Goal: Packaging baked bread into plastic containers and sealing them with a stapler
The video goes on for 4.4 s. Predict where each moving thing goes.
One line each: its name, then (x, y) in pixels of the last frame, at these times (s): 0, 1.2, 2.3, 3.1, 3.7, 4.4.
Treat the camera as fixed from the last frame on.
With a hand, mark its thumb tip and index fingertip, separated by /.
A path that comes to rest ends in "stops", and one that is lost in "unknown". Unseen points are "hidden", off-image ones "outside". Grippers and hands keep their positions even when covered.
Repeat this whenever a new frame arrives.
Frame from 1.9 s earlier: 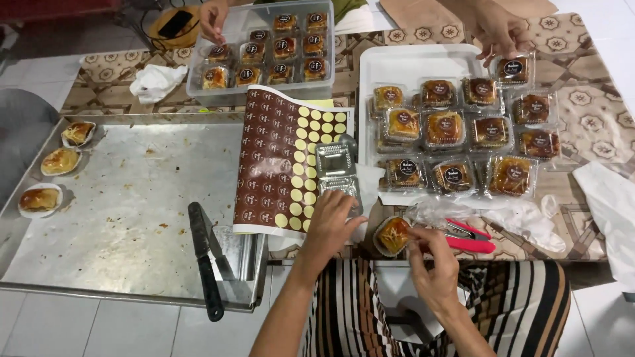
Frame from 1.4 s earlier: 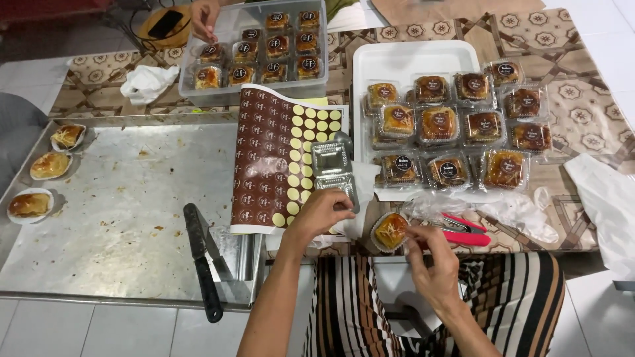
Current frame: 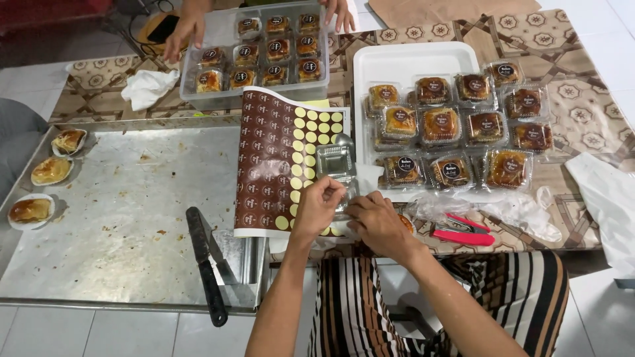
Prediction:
clear plastic clamshell container: (337, 178) (335, 179) (335, 183) (333, 189) stops
stack of open clear plastic containers: (337, 179) (335, 180) (335, 182) (333, 188) (334, 194) (334, 188)
left hand: (344, 189)/(346, 193) (346, 200)/(348, 195) (326, 154)/(332, 148) (331, 151)/(330, 152) (329, 179)/(331, 168) (330, 191)/(340, 181)
right hand: (349, 224)/(347, 216) (357, 191)/(354, 194) (351, 208)/(352, 198) (350, 211)/(351, 199) (349, 195)/(353, 176) (372, 185)/(366, 157)

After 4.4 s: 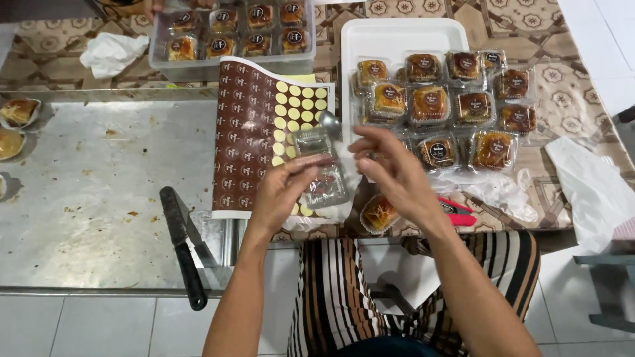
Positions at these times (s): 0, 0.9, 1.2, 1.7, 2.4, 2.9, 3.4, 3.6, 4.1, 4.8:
golden baked bread in paper cup: (379, 213) (363, 220) (331, 253) (334, 244) (375, 221) (383, 225) (384, 228) (385, 237) (386, 228) (380, 225)
clear plastic clamshell container: (319, 171) (311, 235) (333, 241) (343, 241) (369, 227) (375, 231) (377, 234) (379, 243) (385, 232) (382, 229)
red stapler: (455, 212) (455, 212) (455, 212) (455, 212) (455, 212) (435, 218) (461, 228) (447, 235) (434, 230) (441, 247)
left hand: (315, 172)/(326, 162) (281, 225)/(313, 215) (296, 212)/(341, 203) (296, 210)/(341, 198) (378, 240)/(358, 210) (380, 250)/(357, 210) (382, 250)/(364, 202) (381, 255)/(365, 214) (377, 246)/(359, 224) (376, 249)/(371, 253)
right hand: (359, 166)/(353, 137) (392, 229)/(374, 207) (360, 262)/(341, 231) (366, 259)/(342, 221) (386, 233)/(383, 200) (433, 230)/(439, 199) (454, 229)/(450, 229) (417, 238)/(428, 237) (398, 231)/(414, 228) (422, 244)/(425, 252)

